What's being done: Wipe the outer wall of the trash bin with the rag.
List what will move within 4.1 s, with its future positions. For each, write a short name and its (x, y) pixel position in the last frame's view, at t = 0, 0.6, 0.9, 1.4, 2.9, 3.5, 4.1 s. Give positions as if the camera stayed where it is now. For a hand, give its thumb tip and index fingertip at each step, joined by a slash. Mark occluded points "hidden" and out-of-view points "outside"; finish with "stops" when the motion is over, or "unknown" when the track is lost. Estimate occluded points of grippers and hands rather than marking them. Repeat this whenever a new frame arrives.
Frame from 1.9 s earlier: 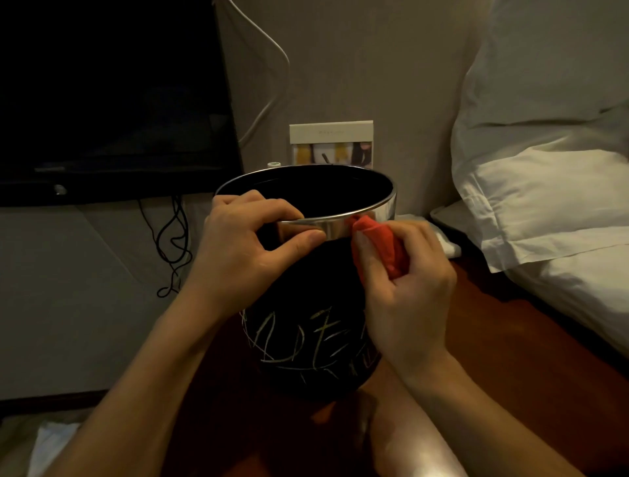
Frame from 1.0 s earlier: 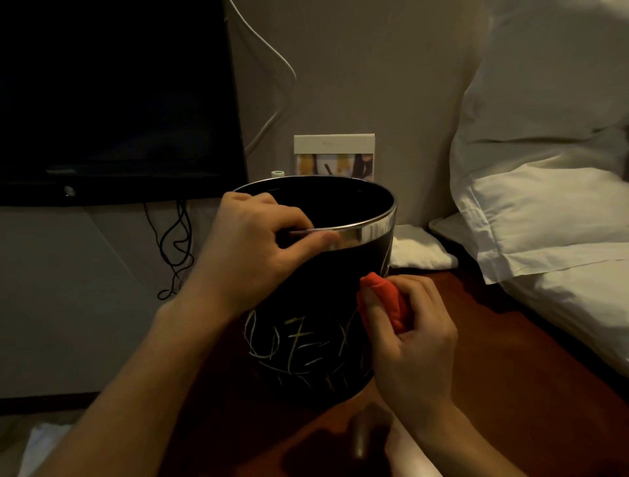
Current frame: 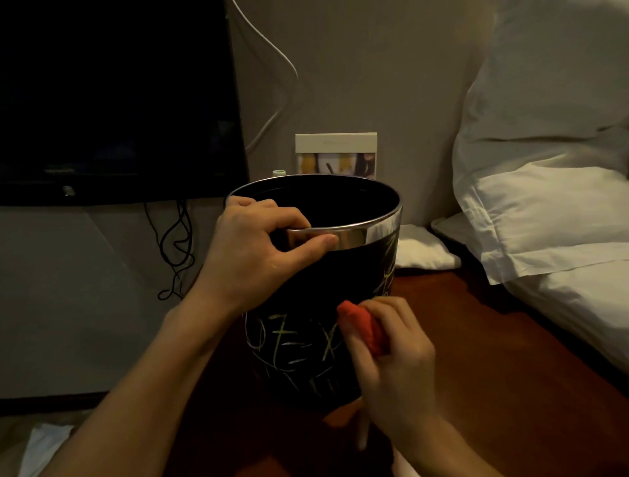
red rag: (363, 329) (385, 286) (389, 298) (398, 288) (380, 300) (371, 326) (385, 304)
left hand: (334, 238)/(316, 244) (331, 236)/(315, 242) (328, 235)/(315, 243) (319, 232)/(305, 242) (333, 228)/(314, 240) (331, 228)/(312, 241) (325, 228)/(308, 241)
right hand: (348, 312)/(357, 302) (373, 264)/(378, 266) (373, 281)/(374, 285) (387, 258)/(387, 262) (362, 284)/(368, 290) (349, 315)/(354, 314) (366, 290)/(371, 295)

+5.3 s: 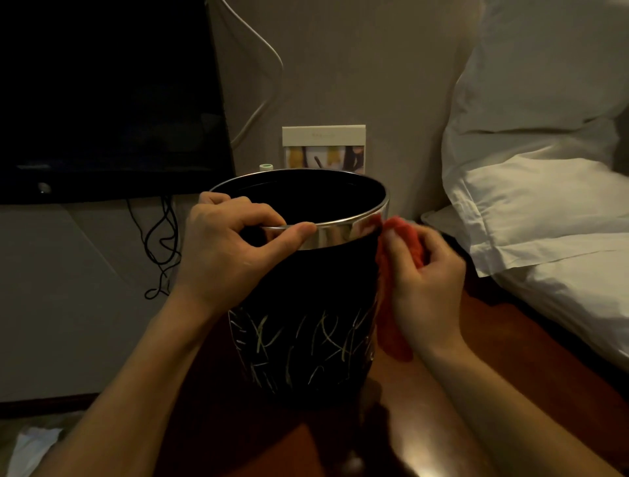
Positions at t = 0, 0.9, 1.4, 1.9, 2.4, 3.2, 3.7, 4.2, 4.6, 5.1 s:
red rag: (395, 273) (366, 312) (353, 314) (393, 324) (400, 320) (374, 286) (389, 300) (394, 305) (388, 326) (386, 311)
left hand: (309, 226)/(291, 239) (308, 226)/(291, 238) (307, 226)/(291, 238) (289, 218)/(276, 233) (349, 236)/(342, 225) (336, 238)/(331, 224) (334, 238)/(330, 226) (332, 237)/(325, 226) (328, 238)/(324, 228) (326, 241)/(319, 230)
right hand: (388, 229)/(385, 234) (348, 292)/(353, 298) (333, 301)/(339, 305) (378, 291)/(381, 297) (384, 301)/(388, 303) (352, 270)/(360, 267) (374, 272)/(377, 274) (381, 271)/(383, 276) (374, 291)/(376, 291) (370, 290)/(373, 293)

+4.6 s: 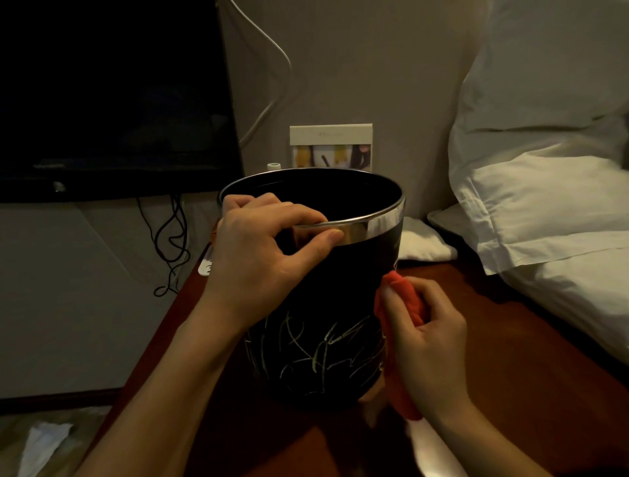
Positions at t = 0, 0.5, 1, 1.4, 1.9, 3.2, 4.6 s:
red rag: (397, 320) (395, 304) (389, 288) (398, 300) (409, 284) (397, 285) (400, 307)
left hand: (339, 231)/(335, 222) (337, 234)/(330, 223) (313, 230)/(310, 227) (329, 238)/(321, 229) (335, 241)/(326, 228) (333, 232)/(316, 230) (333, 233)/(314, 231)
right hand: (383, 285)/(385, 286) (379, 284)/(382, 287) (369, 274)/(377, 278) (376, 283)/(384, 290) (386, 263)/(394, 266) (379, 264)/(383, 271) (393, 265)/(391, 271)

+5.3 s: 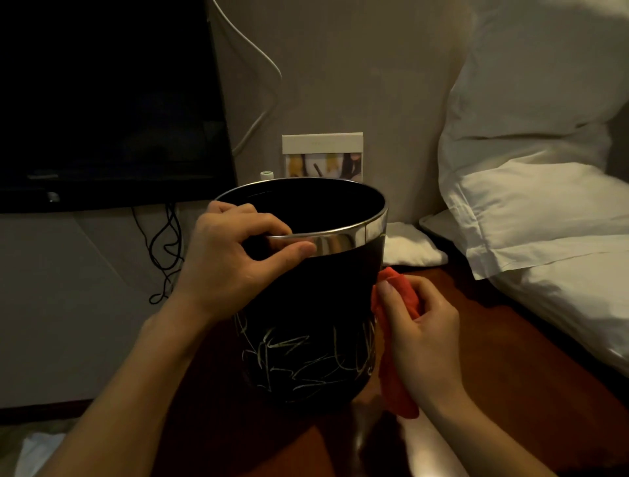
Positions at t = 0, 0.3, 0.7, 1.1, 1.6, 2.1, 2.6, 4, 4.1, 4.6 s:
red rag: (393, 321) (409, 313) (398, 311) (387, 266) (380, 263) (383, 287) (393, 269) (378, 336) (382, 317) (374, 314)
left hand: (310, 245)/(296, 244) (360, 242)/(340, 238) (326, 234)/(307, 242) (318, 238)/(293, 250) (316, 236)/(291, 247) (315, 235)/(290, 247) (307, 236)/(288, 245) (295, 231)/(277, 248) stops
right hand: (384, 283)/(383, 282) (388, 290)/(392, 290) (381, 289)/(383, 291) (369, 245)/(377, 244) (361, 252)/(364, 252) (364, 274)/(368, 270) (380, 247)/(380, 246) (366, 307)/(366, 310) (371, 295)/(371, 296) (359, 291)/(361, 293)

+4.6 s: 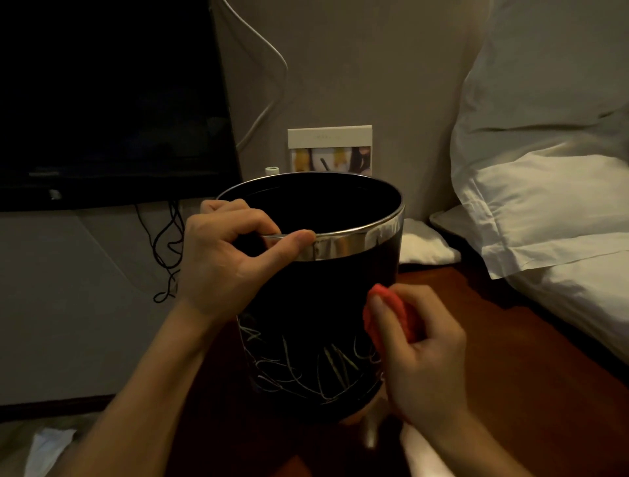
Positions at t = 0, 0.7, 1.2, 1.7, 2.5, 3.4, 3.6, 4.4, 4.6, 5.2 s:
red rag: (391, 320) (416, 314) (421, 348) (388, 310) (391, 324) (412, 355) (418, 368) (422, 290) (397, 297) (397, 305)
left hand: (305, 231)/(285, 249) (356, 239)/(336, 243) (362, 233)/(335, 245) (313, 236)/(284, 254) (312, 235)/(286, 253) (333, 232)/(323, 238) (332, 226)/(323, 241) (269, 205)/(267, 253) (270, 207)/(266, 255) (275, 208)/(270, 254)
right hand: (374, 294)/(377, 297) (396, 292)/(398, 294) (403, 324)/(405, 321) (367, 291)/(371, 290) (373, 304)/(375, 303) (418, 324)/(402, 319) (434, 328)/(405, 311) (420, 241)/(434, 237) (393, 251)/(392, 250) (387, 261)/(387, 264)

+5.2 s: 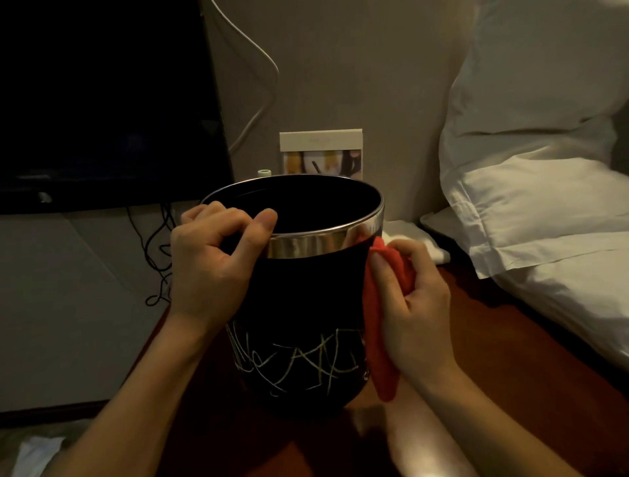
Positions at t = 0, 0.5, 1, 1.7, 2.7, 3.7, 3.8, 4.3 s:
red rag: (383, 303) (386, 294) (386, 301) (383, 344) (388, 287) (356, 314) (365, 298) (379, 366)
left hand: (262, 209)/(258, 254) (264, 210)/(258, 255) (269, 210)/(259, 251) (274, 215)/(275, 245) (282, 217)/(271, 247) (286, 218)/(275, 245) (284, 218)/(273, 245) (245, 201)/(246, 233)
right hand: (374, 261)/(374, 264) (378, 247)/(376, 249) (377, 250)/(372, 251) (368, 294)/(366, 295) (383, 238)/(381, 241) (342, 286)/(348, 274) (352, 273)/(356, 260) (361, 336)/(363, 323)

